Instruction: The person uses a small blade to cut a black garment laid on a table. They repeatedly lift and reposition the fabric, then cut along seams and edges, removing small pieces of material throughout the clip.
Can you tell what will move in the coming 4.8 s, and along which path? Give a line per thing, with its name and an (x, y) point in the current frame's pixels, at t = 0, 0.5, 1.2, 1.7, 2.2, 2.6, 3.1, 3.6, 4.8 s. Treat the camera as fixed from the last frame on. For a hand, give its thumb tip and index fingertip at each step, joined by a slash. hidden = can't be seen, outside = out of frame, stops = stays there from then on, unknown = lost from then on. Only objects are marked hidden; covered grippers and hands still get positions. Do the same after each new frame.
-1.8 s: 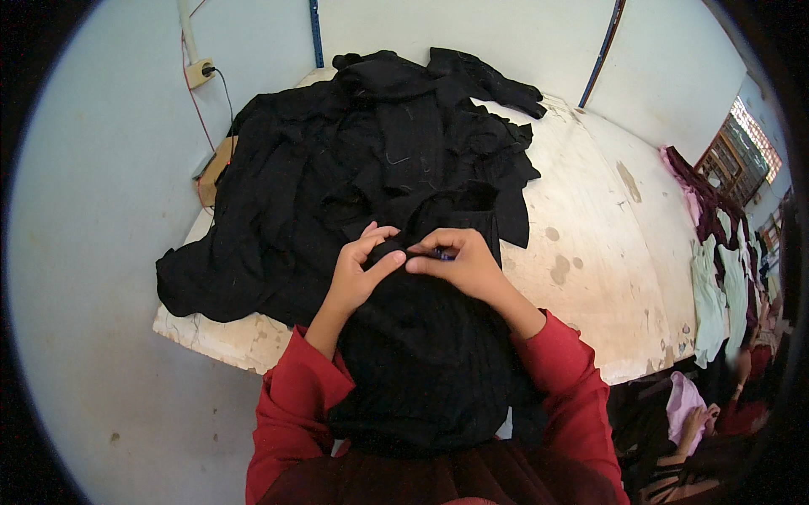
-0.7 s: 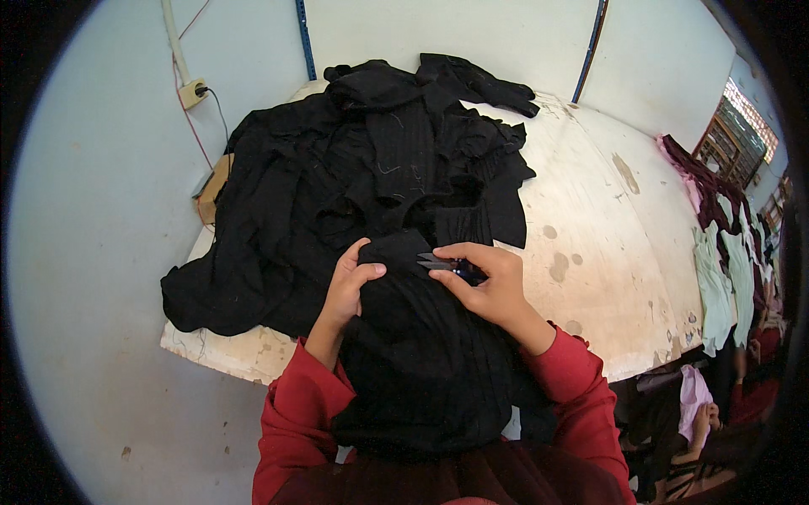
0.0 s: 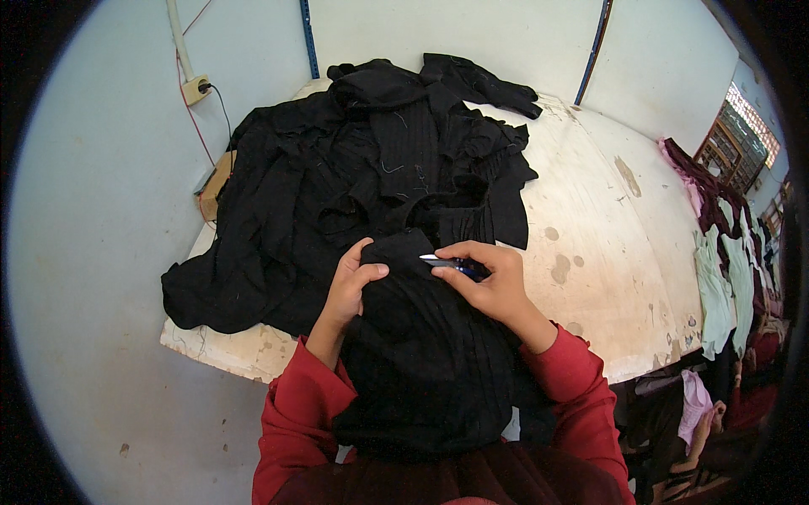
black garment with white label: (427, 338) (428, 339) (428, 335) (430, 338) (427, 338) (427, 338) (429, 344) (440, 366) (441, 360)
blue-handled thread snips: (453, 265) (454, 260) (466, 256) (457, 265) (455, 263) (467, 257) (453, 289) (451, 341) (473, 327)
left hand: (385, 267)/(386, 253) (392, 274)/(398, 242) (401, 267)/(398, 256) (399, 270)/(404, 259) (396, 270)/(402, 262) (395, 269)/(401, 263) (388, 287)/(392, 294) (403, 314)/(419, 307) (418, 324)/(421, 324)
right hand: (438, 271)/(441, 253) (437, 266)/(443, 247) (439, 255)/(440, 246) (438, 274)/(446, 247) (443, 269)/(449, 249) (447, 262)/(449, 246) (434, 290)/(427, 274) (449, 313)/(432, 310) (453, 334)/(462, 311)

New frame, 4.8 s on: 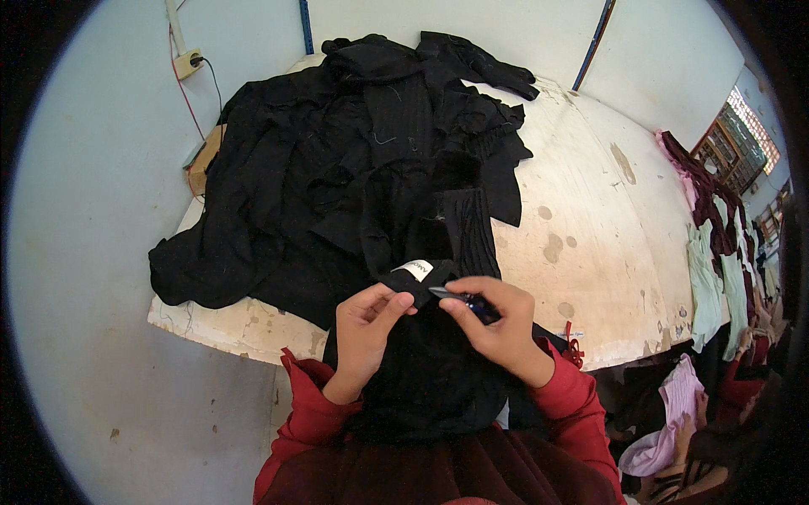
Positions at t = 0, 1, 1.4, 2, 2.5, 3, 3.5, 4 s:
black garment with white label: (430, 335) (433, 334) (432, 330) (439, 320) (437, 317) (438, 316) (429, 336) (429, 342)
blue-handled thread snips: (464, 300) (443, 291) (467, 278) (475, 278) (502, 290) (522, 232) (449, 299) (451, 288)
left hand: (407, 297)/(410, 297) (406, 302)/(411, 289) (408, 304)/(411, 296) (398, 304)/(400, 296) (377, 298)/(381, 281) (391, 309)/(392, 295) (401, 309)/(404, 295) (417, 324)/(409, 296)
right hand: (443, 307)/(452, 284) (442, 300)/(442, 280) (442, 294)/(445, 256) (455, 278)/(445, 245) (467, 277)/(466, 269) (469, 242)/(470, 236) (415, 306)/(419, 303) (423, 287)/(419, 299)

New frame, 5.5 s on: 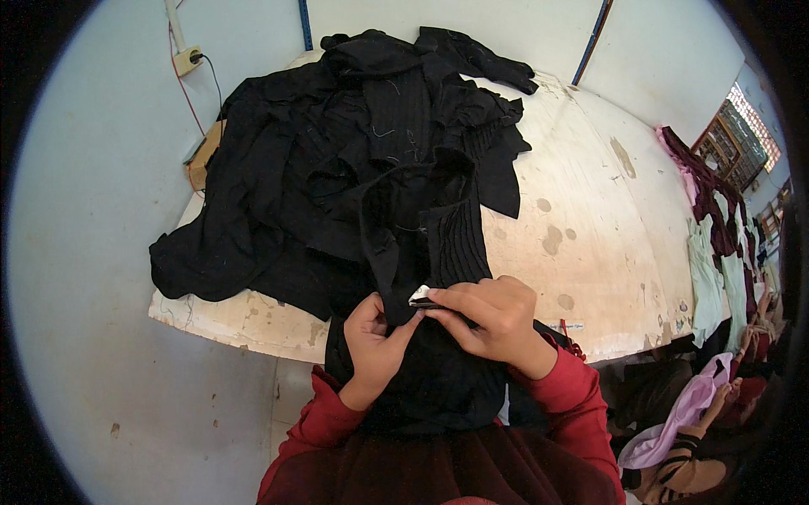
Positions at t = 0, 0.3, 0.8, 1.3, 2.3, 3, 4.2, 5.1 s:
black garment with white label: (430, 338) (429, 338) (430, 349) (429, 327) (424, 329) (419, 323) (429, 329) (433, 304)
blue-handled thread snips: (436, 306) (435, 305) (451, 327) (467, 299) (453, 304) (416, 290) (466, 278) (464, 200)
left hand: (418, 311)/(406, 305) (418, 310)/(407, 303) (421, 309)/(410, 304) (400, 295)/(394, 296) (374, 275)/(377, 268) (381, 272)/(383, 266) (409, 309)/(406, 284) (359, 315)/(337, 282)
right hand: (435, 312)/(433, 294) (434, 311)/(431, 293) (434, 312)/(427, 291) (434, 301)/(433, 292) (434, 312)/(437, 280) (425, 299)/(423, 282) (453, 287)/(453, 295) (438, 221)/(426, 204)

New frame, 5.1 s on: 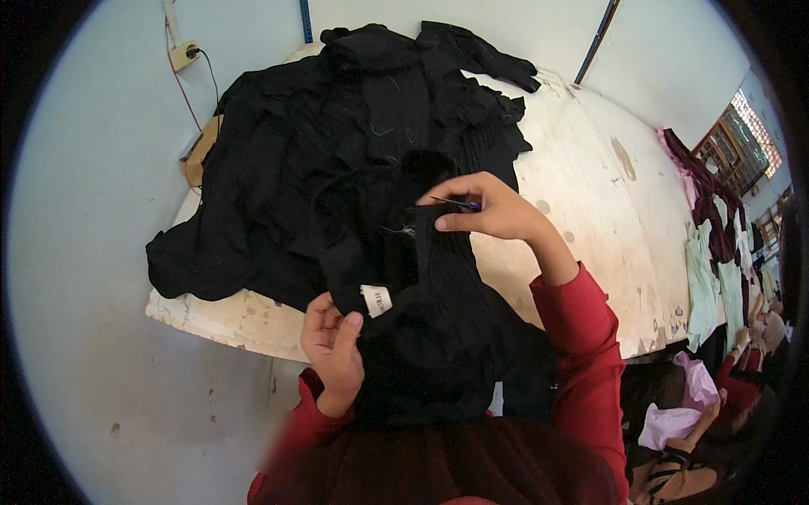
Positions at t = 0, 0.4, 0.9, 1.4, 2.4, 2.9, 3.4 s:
blue-handled thread snips: (461, 205) (479, 217) (466, 244) (473, 237) (464, 234) (480, 218) (506, 231)
left hand: (355, 320)/(334, 287) (416, 259)/(397, 215) (424, 245)/(414, 254) (427, 247)/(415, 256) (403, 243)/(404, 247) (421, 276)/(415, 263) (359, 314)/(359, 290)
right hand: (435, 226)/(423, 208) (444, 236)/(445, 233) (449, 255)/(451, 227) (454, 238)/(455, 222) (431, 254)/(421, 223) (449, 234)/(450, 226) (474, 242)/(472, 240)

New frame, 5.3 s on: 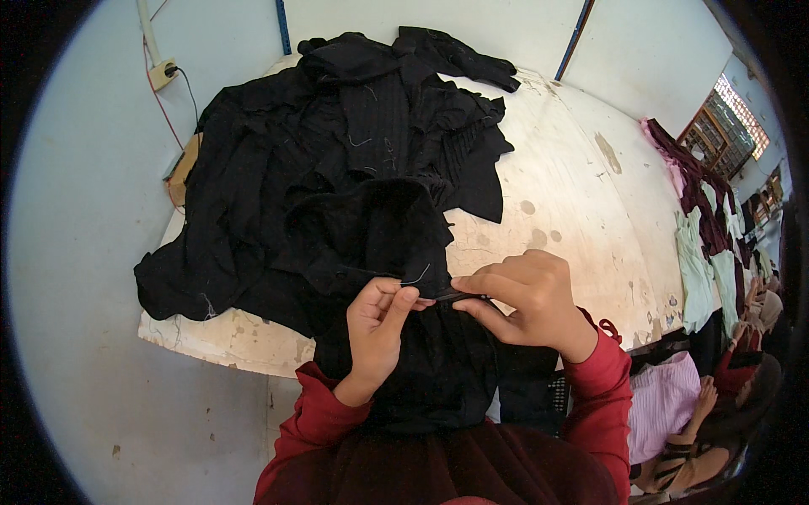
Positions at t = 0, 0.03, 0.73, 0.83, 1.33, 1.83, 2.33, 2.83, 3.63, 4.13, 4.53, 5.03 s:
black garment with white label: (427, 322) (427, 321) (427, 317) (433, 323) (424, 320) (427, 320) (427, 320) (433, 320) (440, 284) (407, 214) (399, 224) (390, 228)
blue-handled thread snips: (460, 295) (460, 295) (462, 266) (456, 263) (458, 271) (480, 257) (438, 275) (453, 264) (576, 125) (611, 193) (495, 302) (462, 280)
left hand: (408, 287)/(410, 292) (408, 287)/(411, 292) (402, 298)/(389, 285) (418, 289)/(393, 262) (410, 275)/(408, 275) (416, 278)/(412, 277) (411, 281)/(405, 284) (414, 295)/(402, 289) (472, 212)/(461, 192) (302, 139)/(331, 98) (416, 320)/(422, 305) (393, 282)/(405, 266)
right hand: (464, 303)/(465, 287) (464, 303)/(465, 287) (433, 281)/(428, 265) (423, 279)/(428, 267) (448, 282)/(452, 252) (456, 281)/(450, 238) (444, 280)/(442, 260) (440, 274)/(427, 257) (539, 110)/(536, 89) (576, 172)/(573, 160) (482, 301)/(473, 285) (429, 279)/(435, 276)

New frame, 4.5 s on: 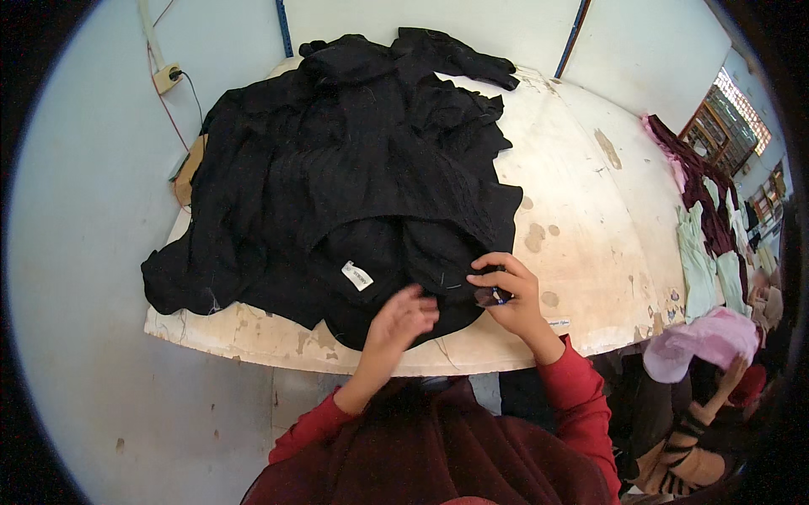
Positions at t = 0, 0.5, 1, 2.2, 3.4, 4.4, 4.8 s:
black garment with white label: (398, 221) (389, 225) (386, 228) (385, 233) (404, 226) (409, 223) (405, 241)
blue-handled thread snips: (493, 297) (459, 274) (475, 269) (453, 298) (459, 234) (478, 240) (486, 196)
left hand: (415, 314)/(421, 301) (391, 277)/(405, 263) (363, 280)/(389, 257) (390, 294)/(389, 270) (406, 257)/(402, 236) (413, 246)/(408, 239) (367, 249)/(367, 241)
right hand: (480, 296)/(470, 280) (426, 274)/(433, 271) (445, 266)/(439, 266) (435, 306)/(443, 274) (426, 249)/(421, 244) (444, 261)/(449, 223) (458, 208)/(452, 205)

